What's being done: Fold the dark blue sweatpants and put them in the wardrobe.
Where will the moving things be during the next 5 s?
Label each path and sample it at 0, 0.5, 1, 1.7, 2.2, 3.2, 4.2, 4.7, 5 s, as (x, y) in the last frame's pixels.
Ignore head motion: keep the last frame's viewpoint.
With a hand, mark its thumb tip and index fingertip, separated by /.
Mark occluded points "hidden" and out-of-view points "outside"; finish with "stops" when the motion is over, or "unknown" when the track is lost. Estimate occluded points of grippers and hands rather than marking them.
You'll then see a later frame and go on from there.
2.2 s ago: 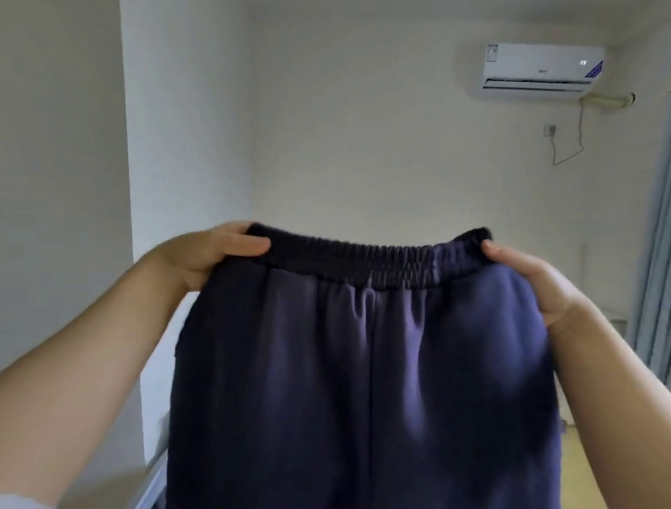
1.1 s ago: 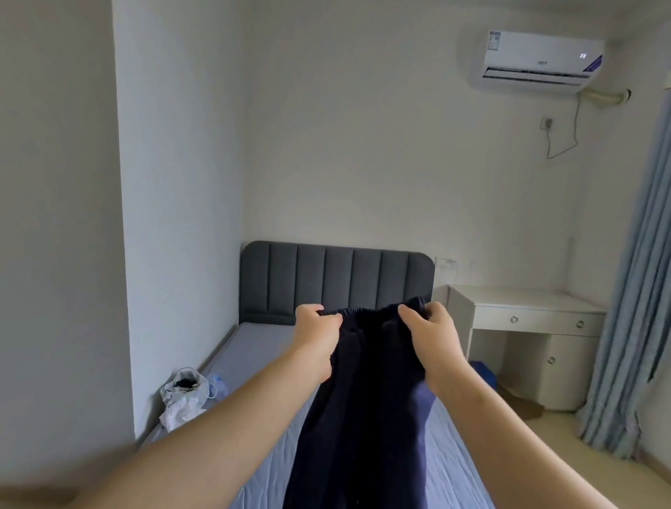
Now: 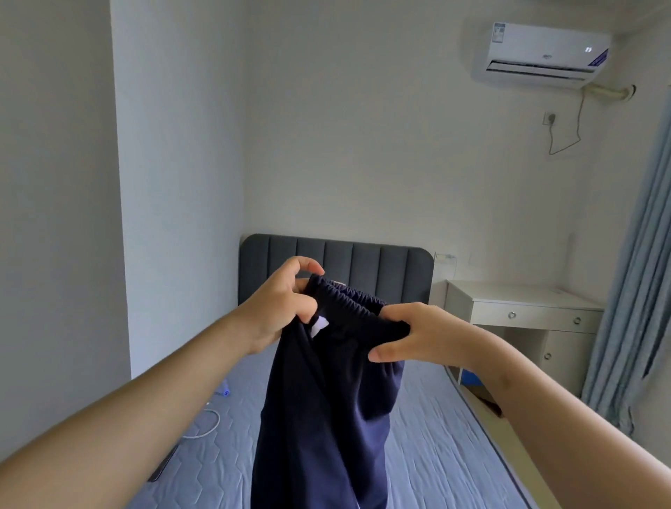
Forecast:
dark blue sweatpants with white stripes: (327, 404) (338, 394) (291, 354) (210, 336) outside (137, 270) outside outside outside
left hand: (305, 317)/(326, 278) (328, 317)/(325, 306) (265, 262)/(273, 236) (145, 171)/(161, 151) outside (107, 186)/(92, 169) outside outside outside
right hand: (364, 355)/(374, 341) (338, 311)/(371, 312) (308, 281)/(308, 264) (270, 183)/(255, 186) (136, 205)/(101, 202) (223, 196)/(207, 181) outside outside outside

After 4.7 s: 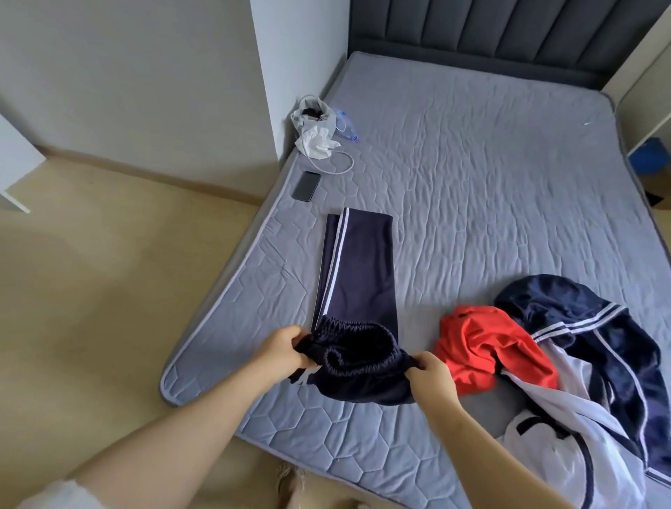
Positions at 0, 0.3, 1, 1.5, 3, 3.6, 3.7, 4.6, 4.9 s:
dark blue sweatpants with white stripes: (359, 315) (354, 296) (362, 272) (360, 277) (358, 339) (356, 341) (355, 342) (360, 325) (360, 331)
left hand: (317, 363)/(314, 347) (332, 277)/(330, 268) (343, 332)/(350, 304) (327, 330)/(344, 321) (336, 349)/(346, 342) (314, 421)/(339, 403) (315, 417)/(337, 403) (344, 282)/(348, 276) (335, 325)/(311, 302)
right hand: (412, 376)/(400, 361) (407, 278)/(404, 273) (360, 329)/(363, 305) (372, 335)/(361, 323) (370, 364)/(369, 344) (368, 427)/(357, 399) (370, 421)/(359, 404) (396, 297)/(397, 285) (385, 332)/(402, 315)

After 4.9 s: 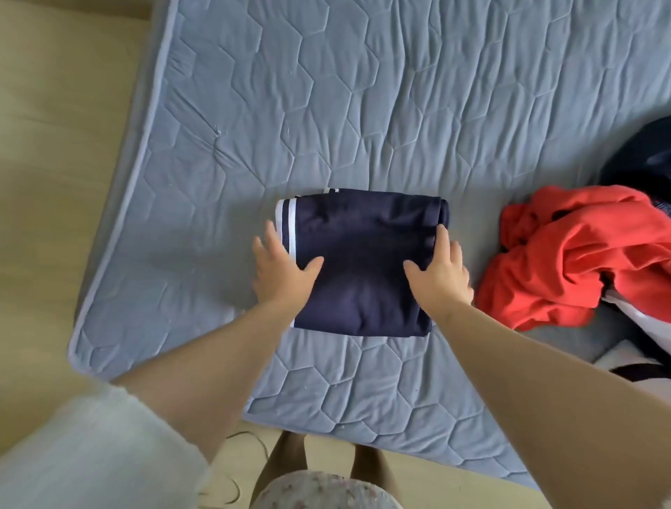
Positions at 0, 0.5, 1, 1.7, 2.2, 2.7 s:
left hand: (318, 256)/(269, 218) (323, 243)/(278, 220) (320, 251)/(324, 267) unknown
right hand: (407, 261)/(438, 223) (410, 251)/(451, 242) (402, 252)/(395, 275) unknown

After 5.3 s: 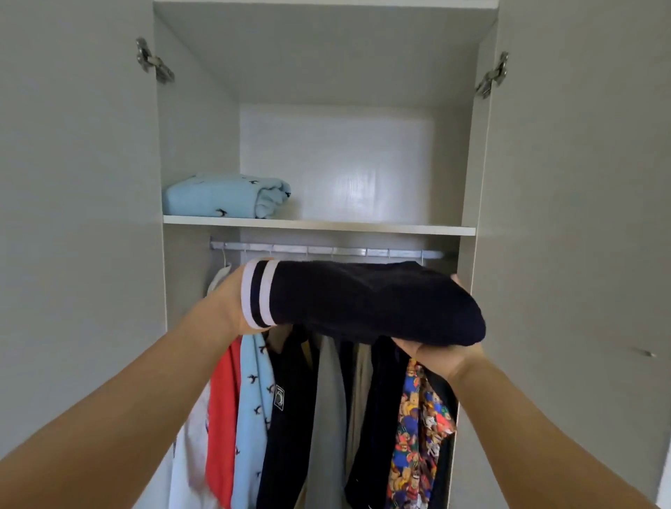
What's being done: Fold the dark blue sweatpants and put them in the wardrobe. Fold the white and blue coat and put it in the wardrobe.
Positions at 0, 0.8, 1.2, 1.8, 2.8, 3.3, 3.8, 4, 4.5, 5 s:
dark blue sweatpants with white stripes: hidden hidden (318, 207) (317, 208) (316, 210) (324, 217) (320, 208) (288, 203) hidden hidden

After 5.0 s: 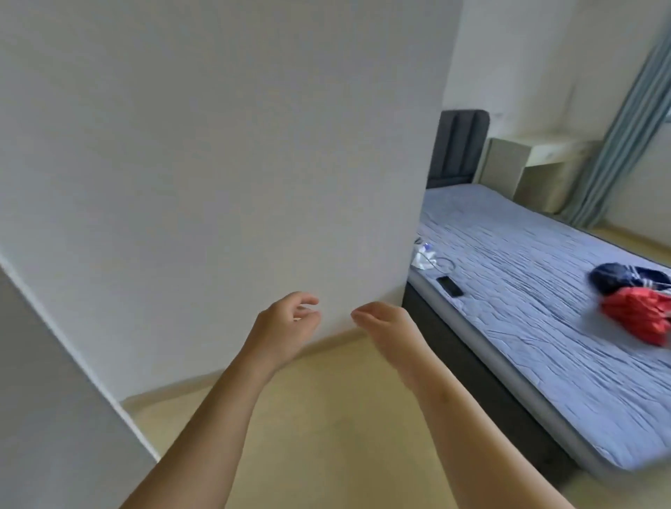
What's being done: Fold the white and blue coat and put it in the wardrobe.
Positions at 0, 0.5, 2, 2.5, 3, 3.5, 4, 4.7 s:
left hand: (318, 308)/(324, 297) (556, 370)/(567, 369) outside outside outside outside outside outside
right hand: (354, 315)/(352, 328) (603, 406)/(598, 403) outside outside outside outside outside outside

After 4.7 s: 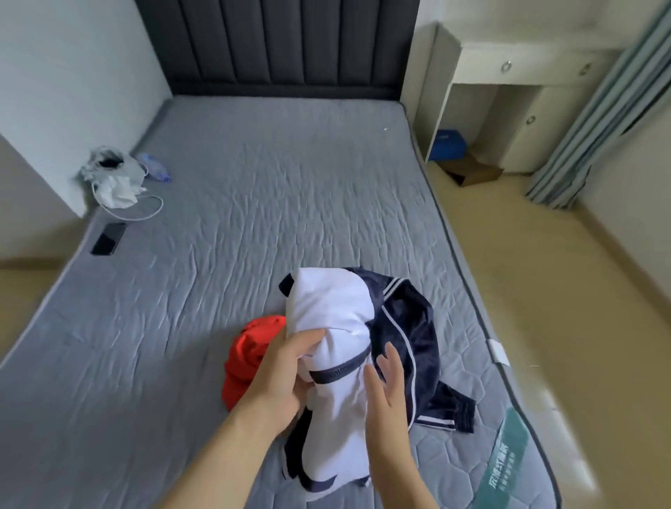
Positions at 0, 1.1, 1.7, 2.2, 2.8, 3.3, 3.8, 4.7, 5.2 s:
white and blue zip coat: (330, 367) (308, 280) (251, 306) (278, 339) (268, 332) (190, 392) outside outside outside
left hand: (334, 341)/(345, 325) (264, 235)/(271, 232) (184, 111)/(180, 117) (261, 254)/(294, 217) (265, 155)/(282, 172) (110, 256)/(103, 216) outside outside outside
right hand: (356, 361)/(379, 337) (384, 119)/(337, 115) (287, 239)/(252, 252) (327, 218)/(284, 227) (260, 271)/(282, 247) (177, 299)/(167, 285) outside outside (16, 241)/(8, 247)

